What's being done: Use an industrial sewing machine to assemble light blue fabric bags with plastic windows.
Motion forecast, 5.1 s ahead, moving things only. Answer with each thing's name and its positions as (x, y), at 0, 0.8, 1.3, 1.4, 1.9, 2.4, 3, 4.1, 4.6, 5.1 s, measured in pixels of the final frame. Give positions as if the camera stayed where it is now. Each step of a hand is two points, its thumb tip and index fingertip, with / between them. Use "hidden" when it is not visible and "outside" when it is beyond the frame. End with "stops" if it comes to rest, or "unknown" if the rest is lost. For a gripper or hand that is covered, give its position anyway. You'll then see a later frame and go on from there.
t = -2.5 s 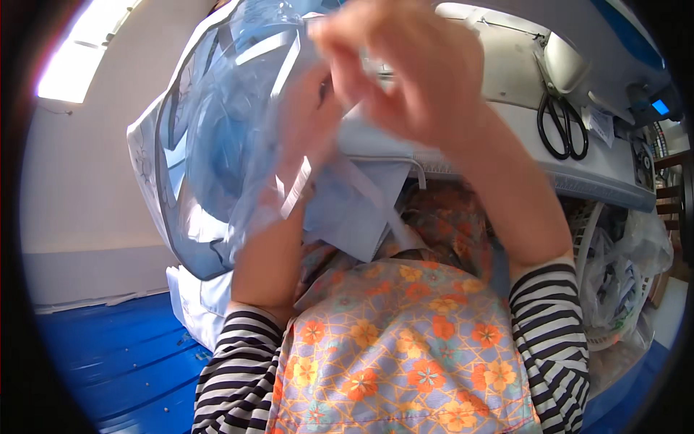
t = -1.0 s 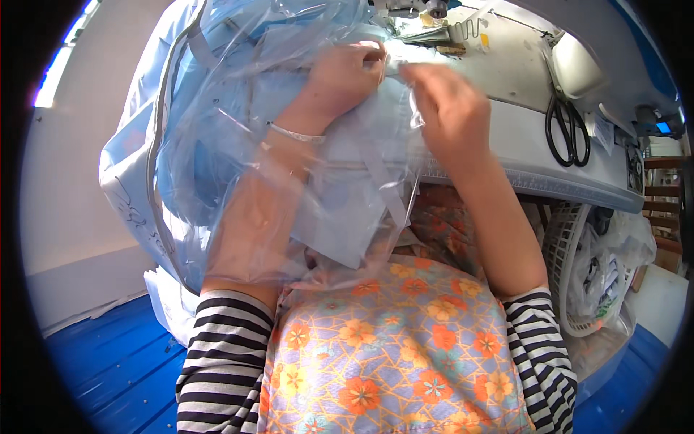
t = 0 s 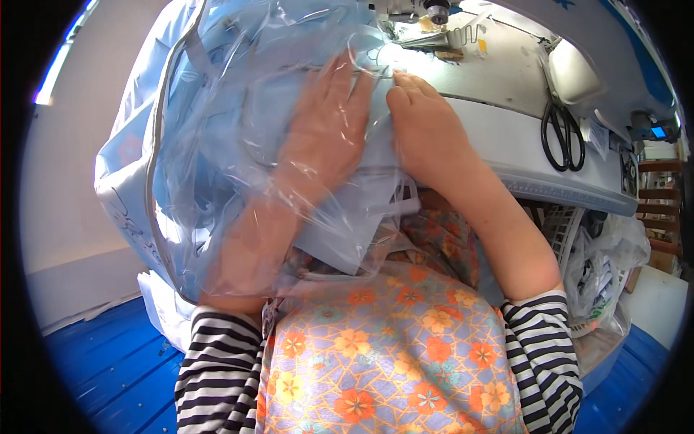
light blue fabric bag with clear plastic window: (255, 136) (256, 111) (250, 109) (246, 110) (244, 110) (249, 111) (248, 108) (259, 90) (254, 101) (248, 102)
left hand: (361, 118)/(367, 77) (379, 98)/(395, 82) (372, 88)/(390, 75) (374, 83)/(388, 72) (371, 75)/(388, 53) (376, 79)/(392, 58) (380, 75)/(383, 62) (385, 73)/(389, 57) (375, 123)/(374, 108) (386, 118)/(388, 107)
right hand: (403, 112)/(400, 99) (409, 180)/(393, 149) (393, 140)/(378, 120) (392, 135)/(378, 114) (408, 87)/(408, 63) (431, 57)/(418, 50) (430, 68)/(418, 53) (454, 24)/(456, 13) (416, 186)/(396, 155) (397, 168)/(386, 152)

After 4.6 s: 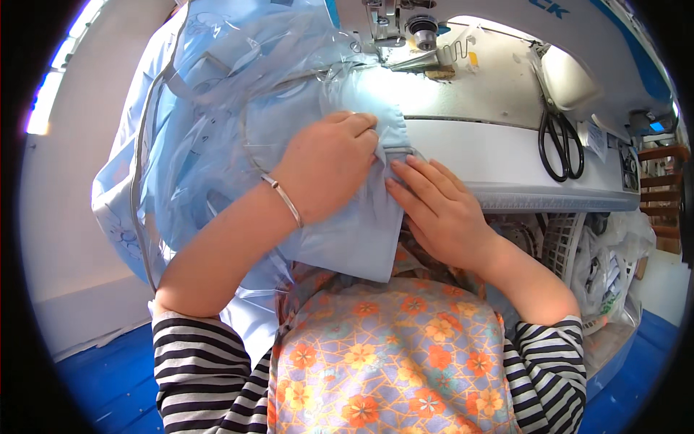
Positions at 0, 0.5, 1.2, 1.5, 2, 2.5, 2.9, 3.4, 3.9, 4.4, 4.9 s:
light blue fabric bag with clear plastic window: (249, 141) (244, 144) (243, 152) (250, 168) (234, 195) (232, 192) (223, 181) (218, 158) (224, 171) (237, 223) (242, 186)
left hand: (371, 155)/(369, 139) (381, 148)/(383, 138) (376, 182)/(383, 142) (339, 228)/(335, 205) (330, 302)/(328, 277) (280, 219)/(240, 191) (271, 146)/(256, 128) (231, 61)/(241, 33) (237, 171)/(238, 154) (336, 159)/(363, 125) (363, 84)/(373, 68)
right hand: (416, 212)/(393, 185) (395, 197)/(384, 183) (434, 164)/(414, 155) (426, 128)/(422, 109) (365, 271)/(350, 261) (383, 243)/(379, 234) (360, 230)/(353, 201) (293, 251)/(278, 228) (285, 317)/(270, 304) (359, 188)/(341, 170) (377, 105)/(379, 80)

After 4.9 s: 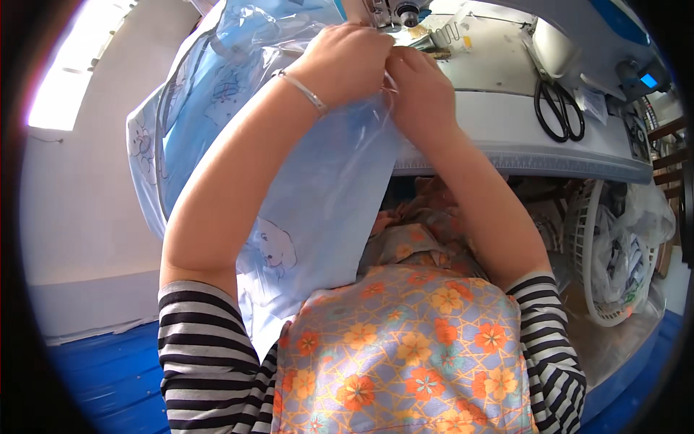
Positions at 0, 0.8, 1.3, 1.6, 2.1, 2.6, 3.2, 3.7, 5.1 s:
light blue fabric bag with clear plastic window: (271, 150) (269, 141) (270, 145) (270, 136) (272, 125) (273, 123) (278, 123) (277, 115) (266, 159)
left hand: (373, 65)/(381, 53) (391, 108)/(395, 85) (393, 101)/(398, 86) (380, 111)/(395, 92) (383, 91)/(398, 78) (385, 75)/(396, 68) (381, 76)/(398, 63) (394, 85)/(401, 68) (248, 149)/(243, 129)
right hand: (386, 82)/(385, 60) (407, 132)/(399, 122) (362, 175)/(346, 160) (370, 185)/(351, 175) (371, 156)/(353, 150) (381, 162)/(364, 150) (396, 147)/(373, 138) (411, 138)/(386, 130) (309, 197)/(301, 187)

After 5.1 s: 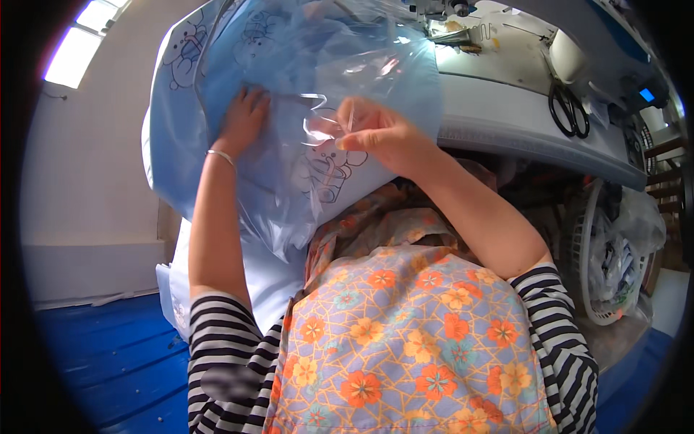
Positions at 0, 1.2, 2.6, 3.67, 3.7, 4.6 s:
light blue fabric bag with clear plastic window: (293, 114) (309, 95) (320, 76) (314, 79) (315, 79) (300, 80)
left hand: (268, 110)/(266, 90) (430, 125)/(429, 97) (428, 94)/(437, 67) (368, 95)/(372, 65) (349, 99)/(347, 68) (359, 43)/(357, 27)
right hand: (348, 140)/(339, 132) (402, 212)/(390, 213) (431, 164)/(414, 161) (445, 149)/(443, 135) (464, 138)/(466, 122) (417, 146)/(402, 140)

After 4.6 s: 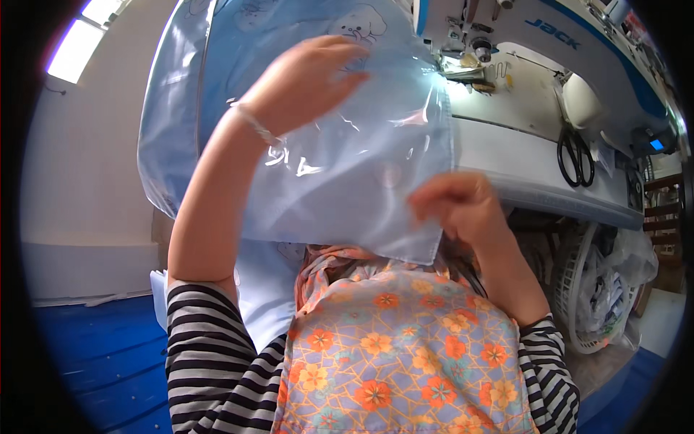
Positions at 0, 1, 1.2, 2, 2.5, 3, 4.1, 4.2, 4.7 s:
light blue fabric bag with clear plastic window: (298, 128) (322, 112) (324, 114) (349, 110) (316, 110) (303, 118) (315, 110) stops
grey fabric strap: hidden hidden (599, 231) (511, 125) (458, 91) (436, 93) (357, 77) (351, 70) (337, 61)
left hand: (364, 83)/(362, 62) (403, 145)/(408, 142) (400, 143)/(405, 141) (403, 70)/(408, 70) (413, 118)/(414, 119) (433, 89)/(435, 84) (436, 124)/(440, 101) (434, 122)/(438, 99) (432, 156)/(441, 127)
right hand: (421, 210)/(407, 207) (594, 232)/(593, 232) (588, 233)/(589, 233) (523, 147)/(524, 133) (424, 149)/(418, 127) (385, 135)/(390, 110) (451, 201)/(436, 174) (451, 201)/(435, 174) (455, 189)/(443, 168)

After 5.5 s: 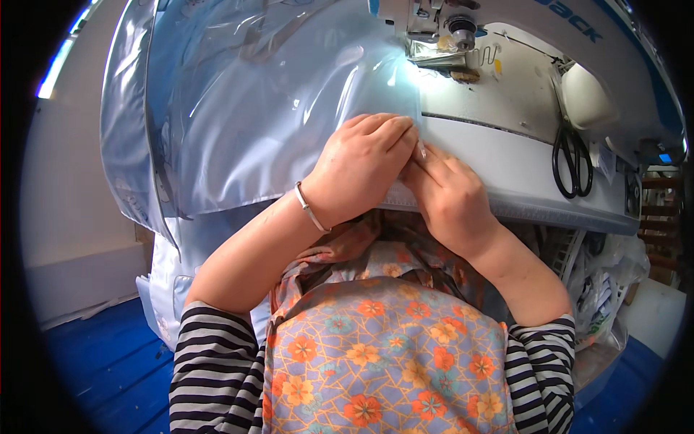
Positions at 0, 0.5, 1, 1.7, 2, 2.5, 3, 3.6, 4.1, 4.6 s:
light blue fabric bag with clear plastic window: (252, 109) (236, 92) (236, 76) (245, 62) (240, 63) (234, 119) (245, 127) (234, 107) (228, 133) (230, 169)
left hand: (397, 160)/(417, 132) (390, 108)/(402, 93) (385, 92)/(400, 79) (320, 95)/(351, 66) (229, 136)/(251, 109) (401, 117)/(400, 103) (386, 50)/(383, 54) (370, 72)/(379, 68) (380, 61)/(390, 55) (398, 134)/(413, 87)
right hand: (417, 182)/(409, 157) (408, 149)/(399, 113) (430, 97)/(416, 81) (435, 97)/(426, 85) (432, 104)/(425, 89) (401, 213)/(384, 197) (411, 195)/(395, 184) (413, 107)/(398, 91) (283, 221)/(255, 209) (374, 302)/(359, 292)

